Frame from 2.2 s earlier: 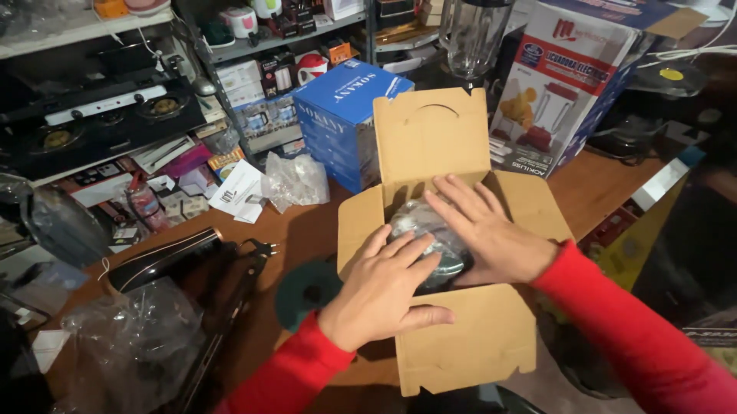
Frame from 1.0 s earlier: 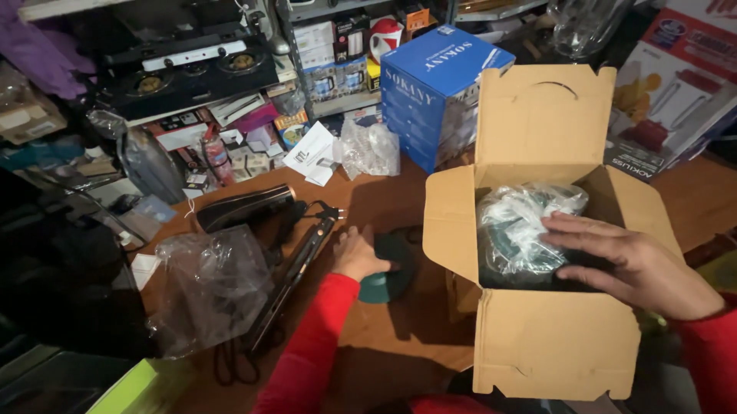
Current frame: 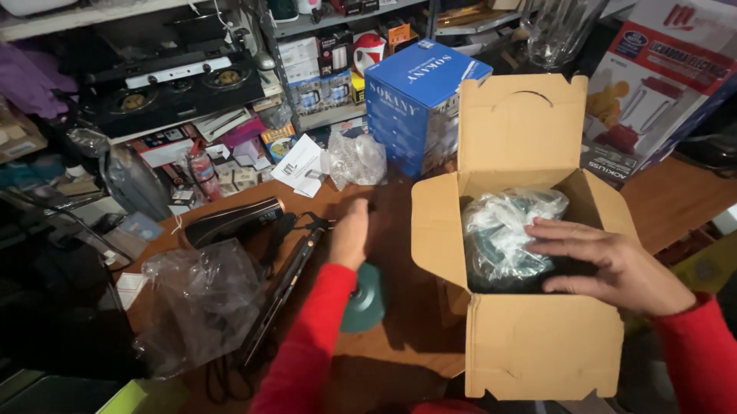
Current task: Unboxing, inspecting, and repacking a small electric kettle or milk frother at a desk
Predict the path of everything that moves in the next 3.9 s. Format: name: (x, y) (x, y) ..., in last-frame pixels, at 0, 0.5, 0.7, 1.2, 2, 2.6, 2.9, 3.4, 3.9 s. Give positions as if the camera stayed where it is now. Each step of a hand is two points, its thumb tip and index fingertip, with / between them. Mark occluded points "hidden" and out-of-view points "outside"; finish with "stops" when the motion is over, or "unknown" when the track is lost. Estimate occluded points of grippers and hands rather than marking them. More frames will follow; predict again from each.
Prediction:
round green kettle base with cord: (362, 297) (359, 263) (384, 237) outside (655, 212) (621, 236) (607, 225) (590, 216) (587, 221)
left hand: (373, 216)/(368, 209) (319, 194)/(324, 198) (272, 123)/(254, 107) outside (614, 158)/(625, 137) (575, 188)/(570, 197) (539, 183)/(548, 183) (505, 200)/(518, 191) (519, 216)/(526, 187)
right hand: (550, 295)/(526, 249) (571, 277)/(561, 232) (616, 272)/(619, 223) (687, 329)/(631, 170) (596, 239)/(630, 190) (578, 266)/(593, 229) (583, 281)/(592, 244) (572, 271)/(573, 257) (564, 266)/(565, 264)

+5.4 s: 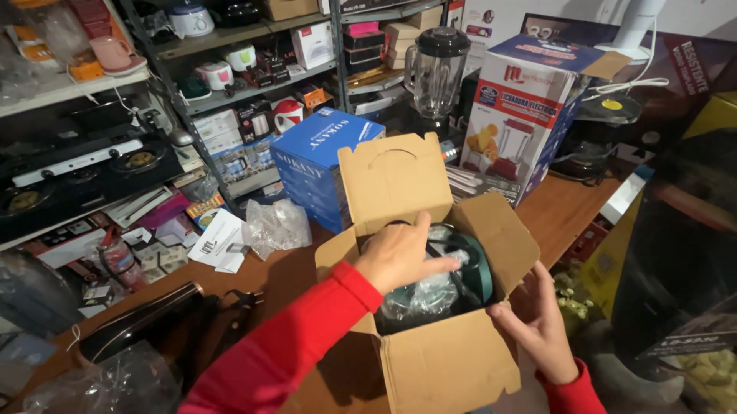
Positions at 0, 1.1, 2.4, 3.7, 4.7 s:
round green kettle base with cord: (474, 265) (441, 243) (470, 265) hidden hidden
left hand: (456, 263)/(420, 235) (307, 329)/(298, 284) (444, 353)/(440, 278) (436, 280)/(425, 235) (412, 284)/(407, 238)
right hand: (495, 306)/(521, 249) (426, 350)/(431, 252) (511, 279)/(513, 237) (460, 304)/(451, 266) (477, 297)/(453, 264)

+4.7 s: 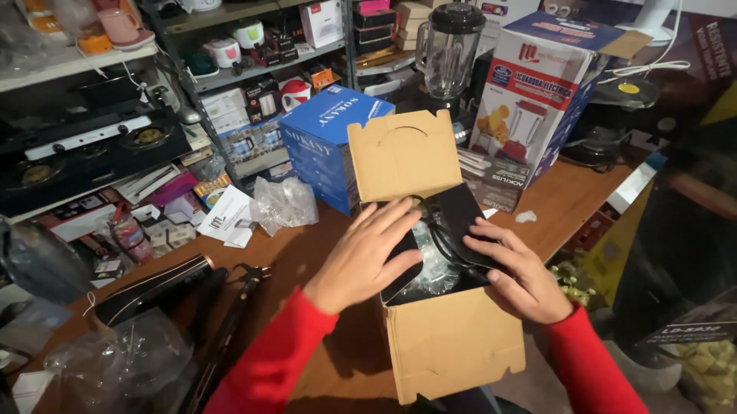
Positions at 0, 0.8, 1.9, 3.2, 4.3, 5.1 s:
Charly cardboard kettle box: (435, 259) (430, 256) (425, 261) (430, 263) (417, 271) (413, 266)
left hand: (425, 257)/(421, 212) (378, 291)/(400, 260) (379, 270)/(362, 221) (398, 247)/(403, 232) (384, 199)/(391, 196) (388, 211)/(401, 219)
right hand: (490, 273)/(466, 240) (508, 276)/(480, 260) (478, 258)/(478, 226) (454, 259)/(453, 247) (426, 246)/(436, 213) (437, 243)/(441, 248)

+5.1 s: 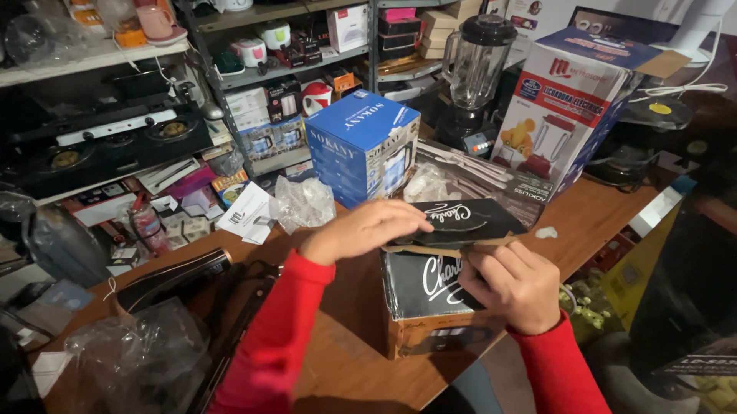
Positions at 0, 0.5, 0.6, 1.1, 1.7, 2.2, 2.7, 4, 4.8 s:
Charly cardboard kettle box: (443, 278) (445, 279) (446, 278) (444, 278) (448, 277) (452, 278) (457, 279) (459, 282) (453, 278)
left hand: (421, 220)/(431, 229) (446, 218)/(444, 208) (442, 222)/(443, 207) (434, 226)/(444, 219) (438, 223)/(440, 229) (436, 231)/(433, 227) (434, 234)/(433, 219) (430, 247)/(402, 238) (389, 221)/(387, 199)
right hand: (469, 256)/(473, 262) (475, 258)/(476, 263) (474, 261)/(478, 266) (467, 253)/(471, 255) (469, 250)/(469, 243) (470, 231)/(470, 214) (466, 228)/(466, 214) (474, 232)/(484, 236) (526, 270)/(507, 240)

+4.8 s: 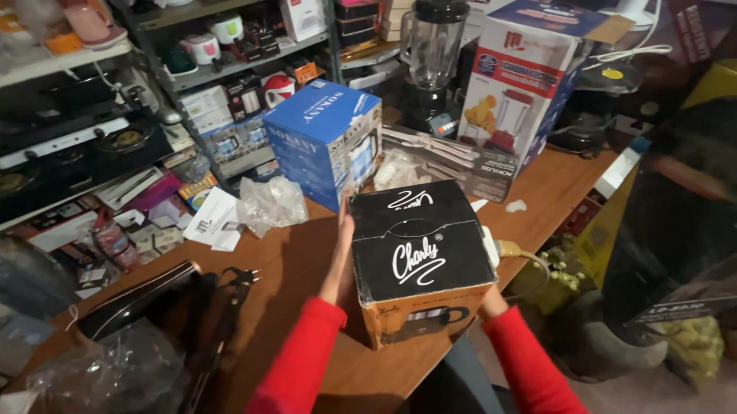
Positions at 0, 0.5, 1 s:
left hand: (348, 212)/(347, 190) (353, 310)/(351, 274) (340, 344)/(333, 285)
right hand: (489, 244)/(471, 217) (447, 340)/(454, 289) (425, 342)/(439, 343)

